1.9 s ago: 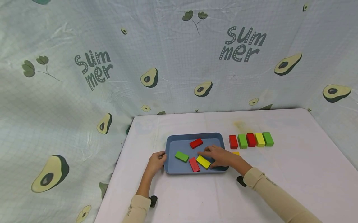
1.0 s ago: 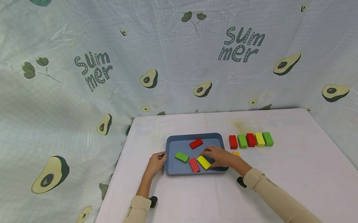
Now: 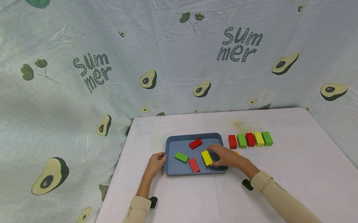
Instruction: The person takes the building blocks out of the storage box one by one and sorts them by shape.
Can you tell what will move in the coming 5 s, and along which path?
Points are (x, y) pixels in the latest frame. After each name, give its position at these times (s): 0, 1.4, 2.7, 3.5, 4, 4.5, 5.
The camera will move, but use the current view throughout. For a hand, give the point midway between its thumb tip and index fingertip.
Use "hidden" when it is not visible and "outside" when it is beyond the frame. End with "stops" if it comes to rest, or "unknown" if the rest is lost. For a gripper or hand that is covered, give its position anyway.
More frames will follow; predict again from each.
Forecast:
yellow rectangular block: (207, 158) (223, 149) (244, 154) (246, 157) stops
right hand: (205, 158) (221, 149) (243, 154) (245, 158) (240, 153) (227, 149) (213, 150)

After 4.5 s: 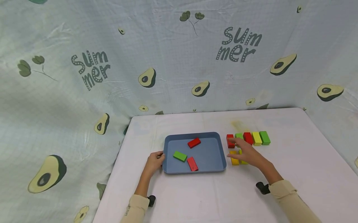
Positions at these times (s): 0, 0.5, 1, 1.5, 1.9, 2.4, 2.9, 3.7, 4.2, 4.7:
red rectangular block: (192, 164) (192, 164) (192, 164) (192, 164) (192, 164) (192, 164) (192, 164) (193, 163) (195, 162) (201, 160)
right hand: (225, 148) (211, 150) (199, 153) (193, 159) (191, 162) (190, 164) (190, 164) (191, 162) (193, 161) (200, 159)

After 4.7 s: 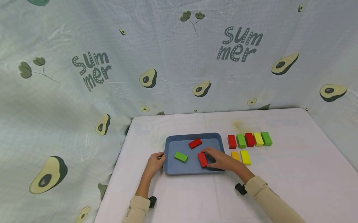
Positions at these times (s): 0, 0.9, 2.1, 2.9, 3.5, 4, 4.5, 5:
red rectangular block: (202, 160) (216, 154) (231, 152) (248, 150) (256, 155) stops
right hand: (201, 159) (215, 154) (230, 152) (247, 151) (253, 156) (253, 157) (252, 155) (245, 147)

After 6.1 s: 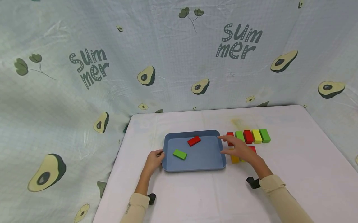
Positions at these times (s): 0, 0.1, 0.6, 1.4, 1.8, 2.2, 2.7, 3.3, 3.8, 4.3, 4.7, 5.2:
right hand: (217, 145) (214, 145) (204, 146) (191, 145) (186, 144) (181, 145) (180, 151) (179, 153) (178, 155) (177, 155) (178, 154) (180, 150)

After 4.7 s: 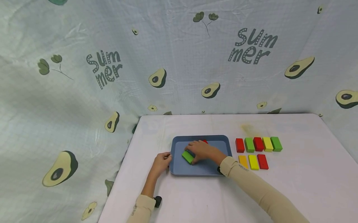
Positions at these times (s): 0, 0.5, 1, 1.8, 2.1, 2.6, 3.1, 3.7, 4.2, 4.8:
green rectangular block: (189, 157) (191, 153) (196, 151) (211, 145) (219, 145) (232, 147) (247, 151) (268, 155) (273, 160) (272, 160)
right hand: (186, 157) (187, 153) (193, 151) (209, 145) (216, 145) (229, 147) (244, 152) (264, 155) (269, 160) (269, 162)

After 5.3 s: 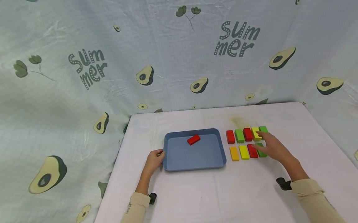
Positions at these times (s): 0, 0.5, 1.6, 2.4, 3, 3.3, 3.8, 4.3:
right hand: (252, 141) (227, 134) (200, 130) (194, 134) (191, 142) stops

